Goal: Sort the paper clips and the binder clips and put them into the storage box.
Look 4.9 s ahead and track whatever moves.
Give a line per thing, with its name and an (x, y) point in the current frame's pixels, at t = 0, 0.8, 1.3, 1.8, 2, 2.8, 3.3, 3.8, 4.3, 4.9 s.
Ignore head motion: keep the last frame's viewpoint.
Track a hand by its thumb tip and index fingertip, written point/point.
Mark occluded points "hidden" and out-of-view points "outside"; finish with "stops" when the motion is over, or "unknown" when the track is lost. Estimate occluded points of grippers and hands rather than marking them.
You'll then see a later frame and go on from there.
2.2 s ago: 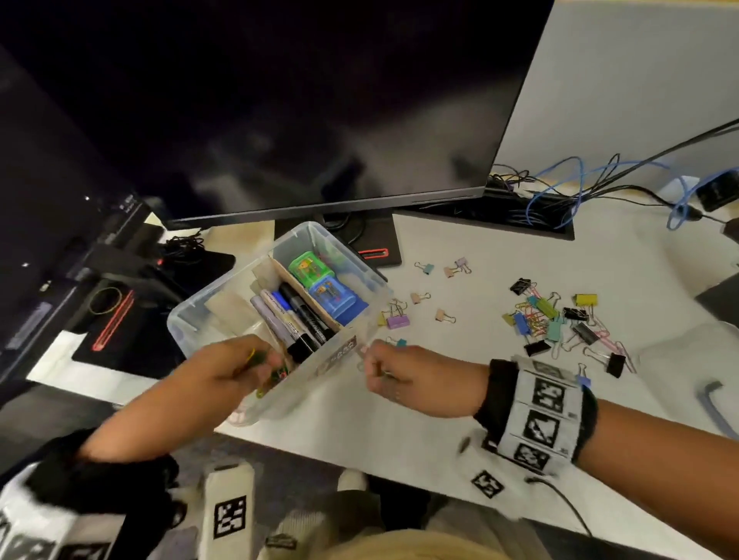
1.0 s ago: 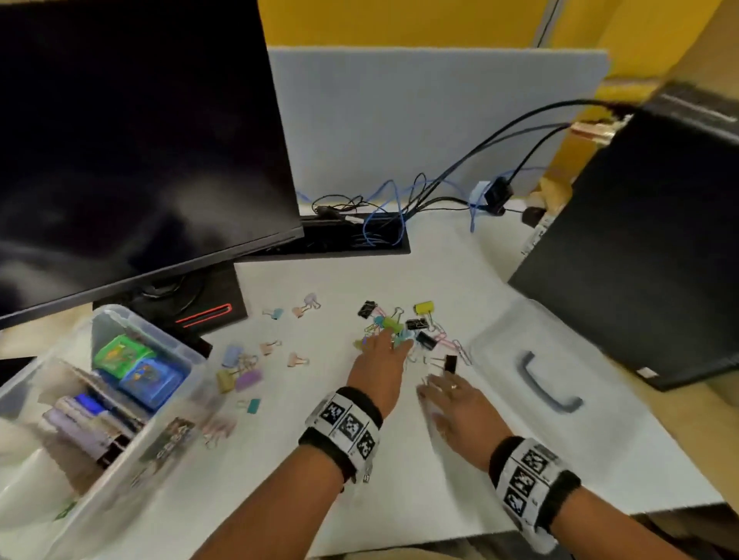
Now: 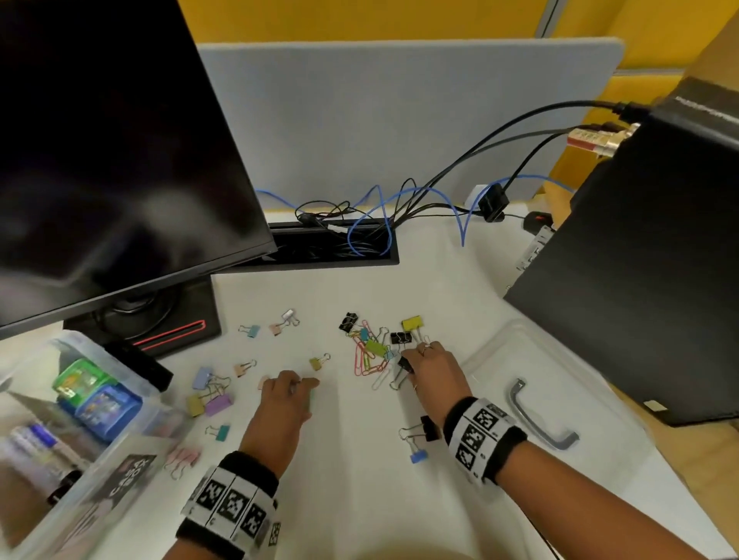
black binder clip: (406, 364) (463, 323) stops
black patterned binder clip: (401, 338) (401, 339) (409, 338) (417, 337) stops
black patterned binder clip: (349, 322) (349, 322) (349, 322) (334, 327) (329, 329) (304, 338) (313, 345) stops
lime green binder clip: (376, 348) (359, 348) (343, 364) (327, 380) (321, 386) stops
bunch of colored paper clips: (367, 356) (367, 356) (367, 356) (367, 356) (367, 356) (359, 383) (384, 378) (374, 398) (372, 394) (360, 413)
left hand: (304, 435)/(318, 392) (358, 347)/(360, 337) (340, 342)/(345, 330) (348, 326)/(351, 326) (330, 325)/(334, 325) (299, 345)/(311, 328) (371, 374)/(390, 339) (354, 394)/(367, 374) (337, 410)/(388, 390) (338, 390)/(355, 388)
right hand: (420, 381)/(407, 366) (406, 343)/(393, 330) (391, 344)/(381, 344) (403, 318)/(392, 313) (393, 348)/(359, 332) (376, 383)/(353, 357) (452, 366)/(436, 340) (450, 375)/(434, 364) (413, 370)/(403, 355) (431, 368)/(418, 349)

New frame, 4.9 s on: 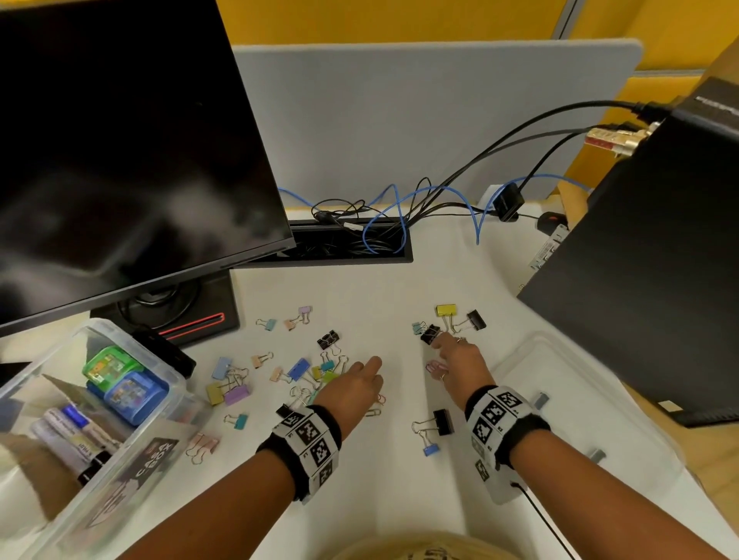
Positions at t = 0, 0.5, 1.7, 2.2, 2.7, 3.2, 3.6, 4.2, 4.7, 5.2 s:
bunch of colored paper clips: (375, 404) (380, 384) (366, 425) (364, 431) (363, 432) (349, 430) (9, 549) (4, 496) (46, 531) (46, 531)
left hand: (352, 383)/(369, 382) (367, 390)/(377, 370) (370, 432)/(370, 403) (359, 431)/(351, 415) (357, 431)/(352, 414) (341, 433)/(330, 430) (23, 521)/(3, 554) outside/(8, 513) (177, 450)/(195, 435) (329, 410)/(284, 368)
right hand: (444, 364)/(431, 345) (453, 414)/(442, 401) (371, 386)/(362, 379) (377, 382)/(367, 372) (367, 385)/(366, 371) (388, 392)/(366, 372) (99, 479)/(112, 476) outside (300, 402)/(283, 343) (333, 374)/(321, 353)

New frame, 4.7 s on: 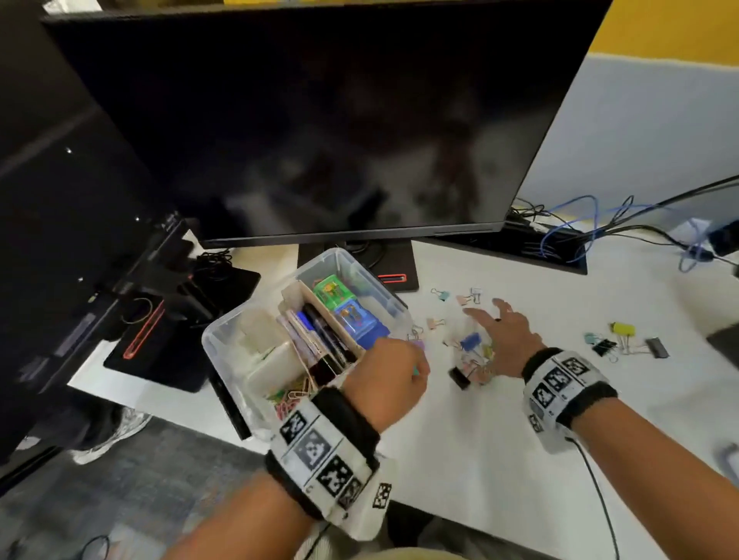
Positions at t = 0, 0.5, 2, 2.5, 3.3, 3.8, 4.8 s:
medium blue binder clip: (470, 342) (470, 342) (470, 342) (470, 342) (495, 344) (511, 345) (487, 342)
medium black binder clip: (460, 378) (460, 378) (460, 378) (460, 378) (479, 370) (416, 357) (271, 326)
left hand: (420, 368)/(423, 362) (508, 384)/(460, 336) (244, 300)/(261, 310) (240, 329)/(262, 337) (495, 383)/(476, 338) (466, 373)/(464, 350) (292, 326)/(265, 325)
right hand: (479, 368)/(467, 313) (503, 355)/(490, 334) (266, 317)/(263, 298) (256, 338)/(244, 321) (500, 373)/(479, 337) (520, 345)/(507, 342) (482, 347)/(476, 351)

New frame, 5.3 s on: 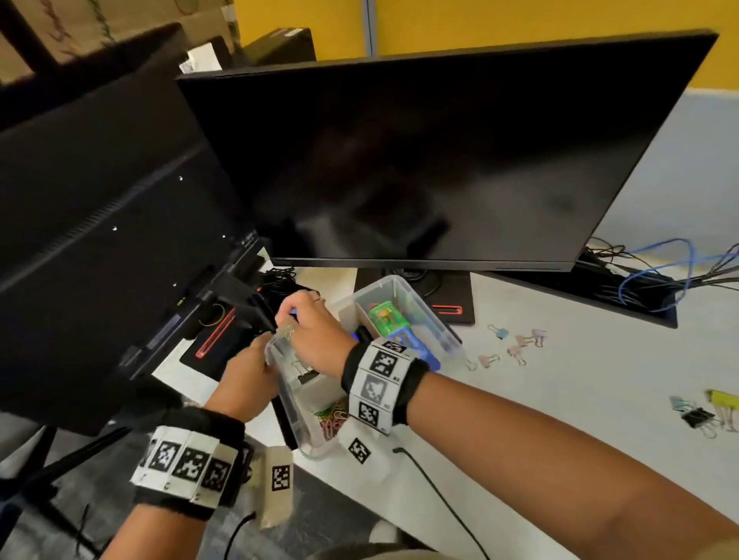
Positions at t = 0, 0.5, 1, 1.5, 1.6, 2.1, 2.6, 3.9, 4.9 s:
clear plastic storage box: (364, 352) (402, 361) (394, 364) stops
small light teal binder clip: (500, 333) (500, 333) (500, 333) (500, 333) (500, 333) (538, 356) (580, 382) hidden hidden
left hand: (277, 364)/(274, 337) (315, 354)/(311, 323) (450, 433)/(440, 416) (486, 431)/(477, 415) (505, 415)/(491, 401) (502, 365)/(484, 353) (556, 407)/(527, 357) (507, 375)/(520, 393) (341, 308)/(347, 322)
right hand: (287, 321)/(278, 323) (483, 295)/(471, 300) (506, 372)/(491, 340) (560, 387)/(542, 373) (562, 388)/(547, 376) (537, 357)/(510, 331) (581, 383)/(586, 364) (552, 382)/(535, 378) (380, 346)/(372, 353)

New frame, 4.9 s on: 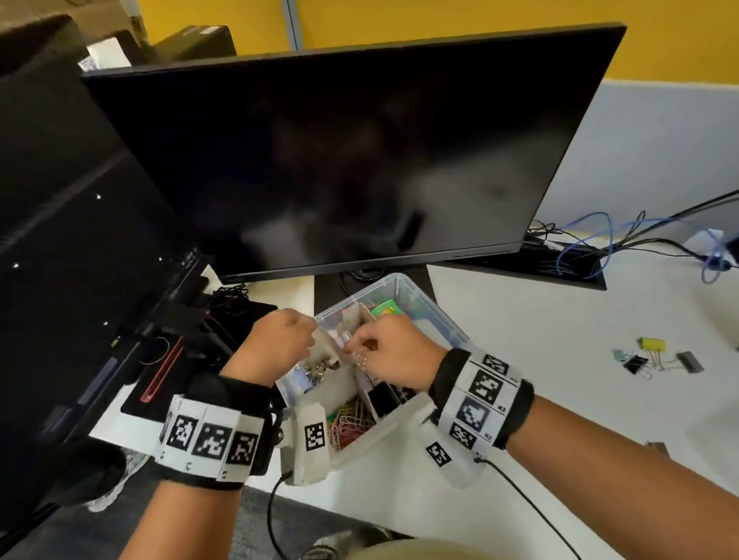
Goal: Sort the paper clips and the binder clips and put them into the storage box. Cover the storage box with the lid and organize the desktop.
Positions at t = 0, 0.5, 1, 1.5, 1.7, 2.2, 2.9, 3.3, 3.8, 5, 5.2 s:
clear plastic storage box: (369, 375) (369, 375) (369, 375) (369, 375) (369, 375) (369, 375) (369, 375) (369, 375) (369, 375) (423, 360) (495, 359)
large yellow binder clip: (652, 344) (652, 344) (637, 343) (652, 355) (658, 361) (674, 375) hidden hidden (503, 344) (554, 322) (554, 322)
large black binder clip: hidden (681, 459) (644, 451) hidden hidden hidden hidden hidden hidden hidden hidden
small blue binder clip: (648, 480) (648, 480) (622, 464) (598, 449) (598, 435) (598, 401) hidden hidden hidden hidden hidden
black patterned binder clip: (636, 364) (636, 364) (623, 361) (605, 360) (604, 363) (659, 365) (594, 415) (592, 416) (509, 381) hidden hidden
left hand: (310, 319)/(318, 333) (625, 453)/(636, 435) (644, 488)/(672, 459) (603, 453)/(602, 441) (597, 429)/(600, 433) (629, 352)/(606, 328) (548, 374)/(532, 373) (540, 399)/(529, 382) (344, 323)/(358, 336) (334, 350)/(343, 316) (407, 336)/(418, 305)
right hand: (358, 351)/(350, 361) (676, 364)/(676, 349) (610, 375)/(611, 339) (610, 365)/(606, 353) (621, 369)/(607, 359) (673, 371)/(656, 368) (613, 406)/(593, 398) (597, 404)/(588, 397) (487, 364)/(508, 360) (512, 338)/(503, 344) (655, 390)/(644, 390)

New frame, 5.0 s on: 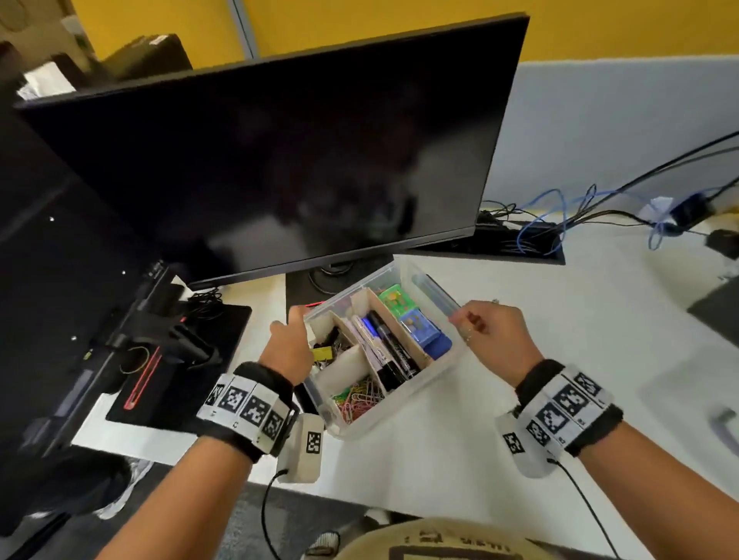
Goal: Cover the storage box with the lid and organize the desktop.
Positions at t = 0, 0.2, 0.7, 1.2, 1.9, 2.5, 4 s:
clear plastic storage box: (379, 346) (449, 339) (562, 329) (589, 326) (589, 326) (589, 326) (596, 374)
clear lid with black handle: (704, 416) (704, 416) outside outside (549, 301) (536, 307) (551, 353)
left hand: (297, 344)/(304, 312) (364, 325)/(375, 295) (473, 290)/(487, 250) (564, 298)/(563, 219) (516, 257)/(497, 249) (477, 273)/(468, 259) (497, 337)/(477, 316)
right hand: (459, 319)/(452, 325) (595, 355)/(588, 356) (710, 438)/(688, 415) outside (657, 293)/(643, 299) (621, 298)/(616, 306) (622, 360)/(671, 321)

